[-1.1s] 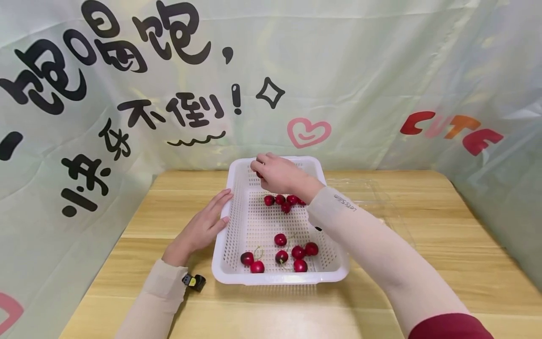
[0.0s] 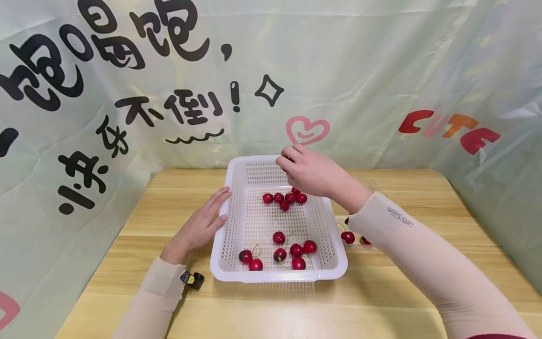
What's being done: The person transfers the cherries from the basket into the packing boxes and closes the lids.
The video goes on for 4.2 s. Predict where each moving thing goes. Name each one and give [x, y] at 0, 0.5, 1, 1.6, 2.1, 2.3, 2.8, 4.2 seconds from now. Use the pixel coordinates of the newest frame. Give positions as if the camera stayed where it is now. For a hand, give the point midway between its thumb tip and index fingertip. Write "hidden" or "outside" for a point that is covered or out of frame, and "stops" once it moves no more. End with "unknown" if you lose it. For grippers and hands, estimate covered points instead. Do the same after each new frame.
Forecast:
red cherry: hidden [310, 175] [333, 184] [350, 201] [359, 213] [359, 215] [365, 218] [355, 221]
right hand: [291, 169] [314, 177] [335, 188] [353, 204] [361, 215] [361, 216] [366, 220] [367, 226]

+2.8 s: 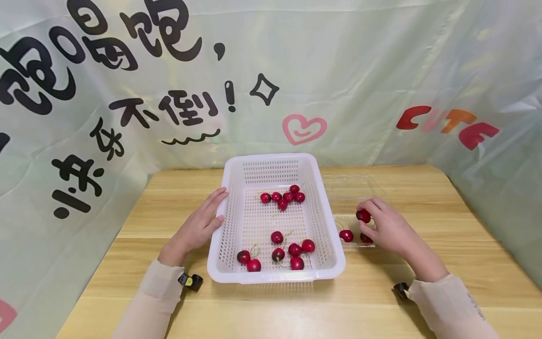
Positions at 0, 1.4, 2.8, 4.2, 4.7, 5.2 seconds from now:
right hand: [364, 218] [366, 224] [296, 169] [256, 188] [262, 200] [265, 204]

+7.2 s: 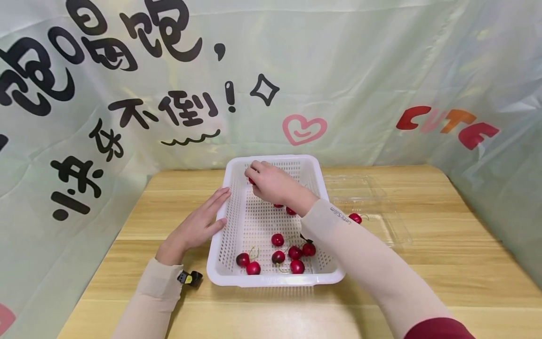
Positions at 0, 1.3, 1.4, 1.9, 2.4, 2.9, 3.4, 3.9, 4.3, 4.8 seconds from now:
red cherry: [252, 180] [293, 173] [299, 174] [324, 181] [346, 192] [363, 207] [367, 217] [364, 224] [363, 226] [365, 229]
right hand: [254, 181] [293, 176] [300, 177] [326, 185] [348, 196] [366, 210] [370, 220] [366, 226] [366, 228] [366, 219]

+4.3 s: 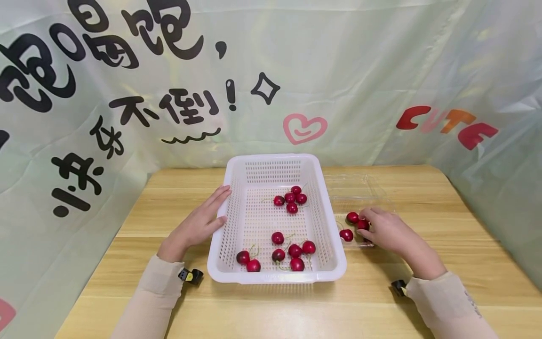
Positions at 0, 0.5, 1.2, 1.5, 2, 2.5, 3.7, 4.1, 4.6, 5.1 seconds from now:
right hand: [365, 227] [366, 218] [337, 194] [315, 184] [283, 173] [263, 174] [268, 199] [270, 200] [273, 201] [279, 206]

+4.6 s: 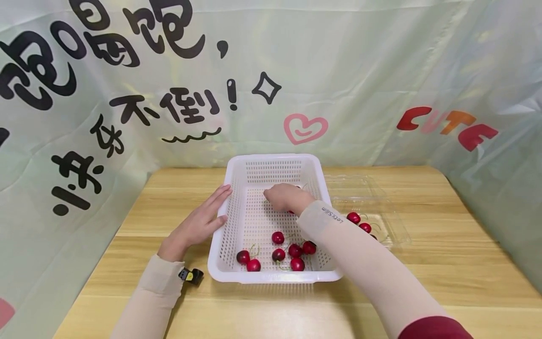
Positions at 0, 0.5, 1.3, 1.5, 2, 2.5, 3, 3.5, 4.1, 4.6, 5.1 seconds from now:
red cherry: hidden hidden [265, 192] [265, 190] [269, 186] [266, 182] [270, 178] [302, 178] [338, 185] [358, 200] [356, 215]
right hand: [273, 201] [279, 206] [266, 193] [266, 190] [271, 188] [270, 184] [278, 180] [309, 179] [346, 188] [362, 204] [360, 218]

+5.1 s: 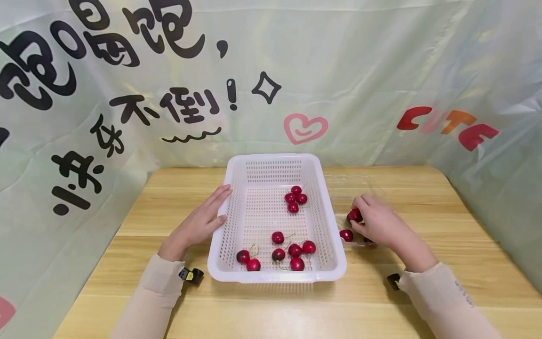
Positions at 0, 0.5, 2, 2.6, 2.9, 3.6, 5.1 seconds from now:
red cherry: [356, 215] [354, 220] [348, 226] [348, 226] [348, 226] hidden hidden
right hand: [360, 218] [358, 223] [355, 216] [331, 192] [313, 180] [278, 169] [282, 195]

